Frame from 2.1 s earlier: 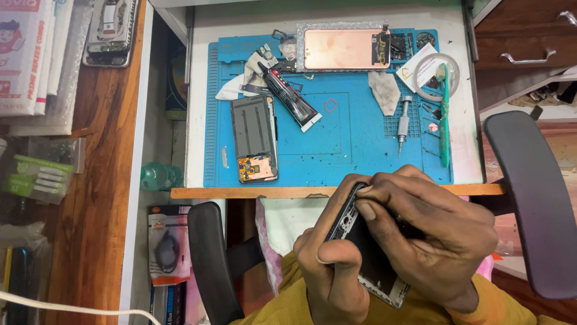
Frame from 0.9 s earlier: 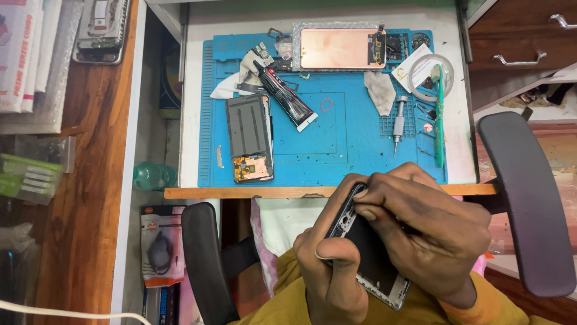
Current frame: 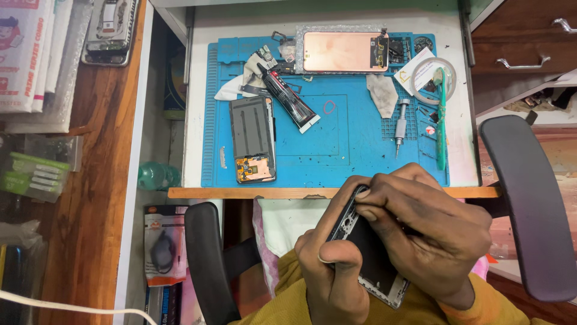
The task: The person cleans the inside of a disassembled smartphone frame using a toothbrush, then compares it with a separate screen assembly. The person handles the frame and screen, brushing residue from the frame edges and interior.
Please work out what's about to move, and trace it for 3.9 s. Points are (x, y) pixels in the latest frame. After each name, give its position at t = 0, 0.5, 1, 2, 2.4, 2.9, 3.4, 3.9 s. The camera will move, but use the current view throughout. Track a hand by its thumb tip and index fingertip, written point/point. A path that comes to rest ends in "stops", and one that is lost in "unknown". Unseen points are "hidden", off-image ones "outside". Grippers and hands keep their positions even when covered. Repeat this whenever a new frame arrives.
smartphone frame: (367, 248) (370, 241) (357, 211) (364, 202) (371, 204) (376, 211) (380, 209) (382, 210)
small metal razor blade: hidden hidden hidden hidden (409, 172) (420, 172) (424, 171) (422, 175)
left hand: (335, 240)/(356, 181) (332, 210)/(360, 168) (337, 175)/(325, 155) (330, 167)/(322, 156) (329, 169)/(321, 159) (329, 176)/(321, 154) (334, 174)/(322, 171) (336, 173)/(331, 165)
right hand: (359, 202)/(371, 185) (405, 177)/(404, 172) (414, 184)/(421, 177) (399, 177)/(404, 171) (411, 175)/(414, 168) (425, 177)/(431, 166) (429, 176)/(436, 165) (425, 176)/(431, 171)

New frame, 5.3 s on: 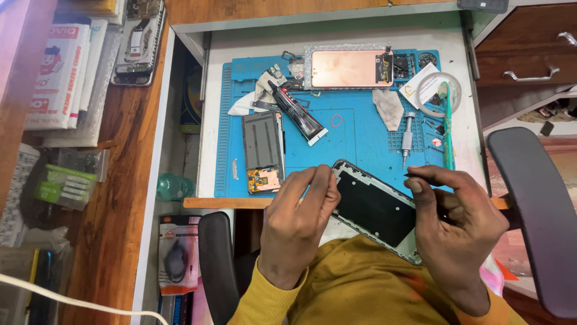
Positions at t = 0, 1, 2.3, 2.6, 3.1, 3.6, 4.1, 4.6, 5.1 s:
smartphone frame: (377, 212) (401, 222) (328, 185) (335, 195) (342, 206) (333, 213) (319, 212) (322, 215) (333, 213)
green toothbrush: (448, 128) (448, 128) (444, 131) (460, 121) (372, 164) (384, 160) (388, 158) (345, 208) (350, 187)
small metal razor blade: (408, 174) (443, 172) (360, 157) stops
left hand: (337, 179)/(327, 167) (343, 201)/(337, 180) (274, 164)/(312, 125) (282, 166)/(314, 122) (301, 175)/(333, 132) (294, 187)/(324, 136) (265, 174)/(304, 129) (271, 174)/(313, 133) (280, 160)/(332, 128)
right hand: (413, 179)/(420, 170) (453, 174)/(458, 164) (438, 139)/(455, 135) (460, 133)/(471, 123) (397, 162)/(386, 150) (410, 153)/(408, 147) (409, 167)/(410, 138) (370, 201)/(349, 192) (373, 208)/(357, 203)

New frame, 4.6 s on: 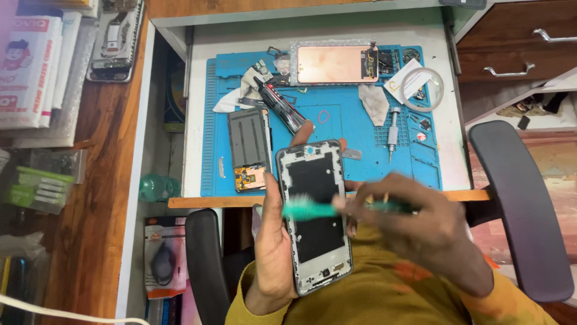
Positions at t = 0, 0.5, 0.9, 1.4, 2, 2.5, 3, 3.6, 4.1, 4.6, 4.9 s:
smartphone frame: (315, 218) (326, 214) (326, 201) (310, 188) (302, 178) (266, 162) (234, 169) (228, 176) (217, 170) (258, 193) (258, 199)
green toothbrush: (338, 209) (342, 188) (340, 212) (339, 240) (343, 255) (334, 241) (362, 181) (343, 191) (341, 195) (336, 193) (336, 199)
left hand: (261, 176)/(303, 132) (270, 161)/(322, 127) (276, 150)/(323, 120) (265, 142)/(300, 107) (252, 136)/(285, 97) (189, 151)/(209, 101) (162, 167)/(175, 116) (154, 206)/(164, 137) (157, 214)/(165, 145) (192, 197)/(212, 127) (197, 205)/(220, 151)
right hand: (363, 201)/(342, 193) (366, 209)/(351, 204) (365, 217)/(349, 212) (358, 244)/(340, 235) (382, 261)/(351, 252) (351, 239)/(345, 235) (377, 181)/(365, 174) (359, 201)/(350, 189) (358, 203)/(344, 188) (357, 200)/(336, 185) (358, 208)/(338, 192)

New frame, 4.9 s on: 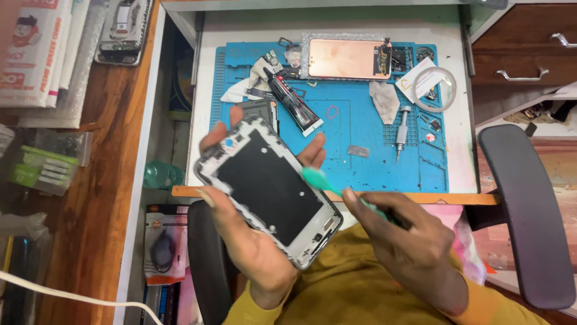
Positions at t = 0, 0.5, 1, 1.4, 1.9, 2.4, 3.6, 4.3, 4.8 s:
smartphone frame: (268, 191) (313, 223) (327, 239) (331, 231) (353, 232) (349, 227) stops
green toothbrush: (345, 195) (348, 166) (402, 166) (421, 118) (409, 158) (390, 162) (402, 154) (398, 155) (386, 162)
left hand: (206, 194)/(229, 139) (263, 207)/(296, 148) (263, 211)/(313, 141) (253, 189)/(307, 136) (275, 184)/(332, 135) (275, 190)/(330, 146) (264, 188)/(316, 140) (268, 192)/(316, 150) (269, 197)/(309, 163)
right hand: (366, 206)/(347, 188) (363, 178)/(357, 168) (410, 173)/(413, 167) (429, 138)/(427, 115) (415, 184)/(401, 150) (406, 188)/(390, 160) (415, 186)/(404, 153) (409, 185)/(397, 151) (399, 187)/(386, 156)

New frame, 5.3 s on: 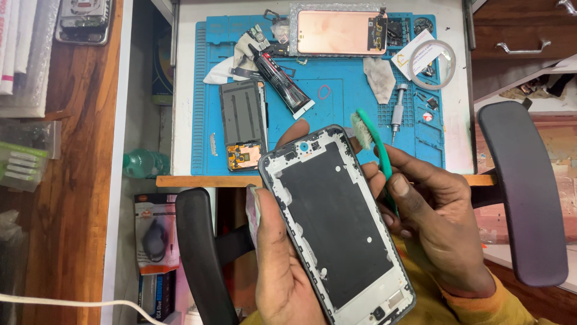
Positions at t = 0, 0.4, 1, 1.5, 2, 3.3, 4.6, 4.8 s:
smartphone frame: (336, 230) (333, 224) (310, 212) (297, 207) (242, 197) (176, 190) (269, 200) (272, 200)
green toothbrush: (383, 159) (380, 163) (384, 167) (387, 170) (370, 206) (395, 156) (338, 176) (347, 182)
left hand: (250, 200)/(303, 144) (240, 184)/(284, 121) (215, 173)/(256, 108) (194, 177)/(233, 104) (129, 224)/(157, 125) (53, 244)/(66, 150) (175, 225)/(192, 126) (195, 214)/(217, 128)
right hand: (396, 184)/(382, 151) (393, 184)/(377, 151) (398, 188)/(381, 153) (402, 191)/(385, 158) (390, 226)/(389, 198) (422, 183)/(402, 154) (370, 193)/(346, 174) (375, 190)/(350, 171)

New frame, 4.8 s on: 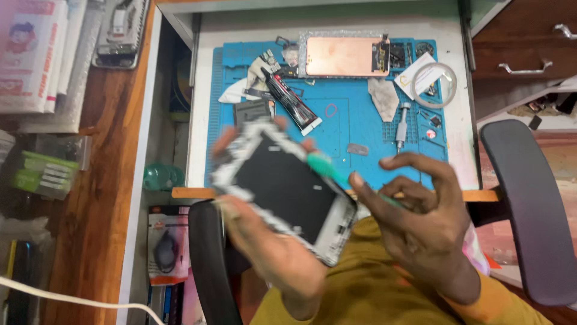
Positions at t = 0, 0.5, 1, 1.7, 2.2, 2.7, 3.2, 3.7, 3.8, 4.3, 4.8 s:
smartphone frame: (283, 190) (327, 205) (335, 208) (337, 212) (348, 208) (320, 196) (313, 186) (260, 161) (269, 161) (267, 151) (266, 151)
green toothbrush: (352, 183) (352, 157) (372, 151) (367, 162) (359, 173) (339, 218) (337, 208) (347, 243) (342, 235) (350, 233) (355, 226)
left hand: (221, 195)/(238, 129) (268, 200)/(293, 139) (282, 196)/(303, 137) (283, 183)/(319, 131) (297, 168)/(340, 124) (256, 160)/(306, 110) (253, 153)/(294, 103) (182, 154)/(213, 103) (188, 145)/(226, 102) (185, 143)/(212, 89) (185, 151)/(211, 95)
right hand: (378, 193)/(354, 172) (365, 179)/(362, 163) (389, 177)/(381, 155) (391, 181)/(384, 161) (386, 189)/(369, 176) (373, 221)/(346, 207) (370, 220)/(348, 202) (366, 261)/(348, 248) (363, 246)/(344, 230) (371, 251)/(348, 230) (377, 240)/(363, 228)

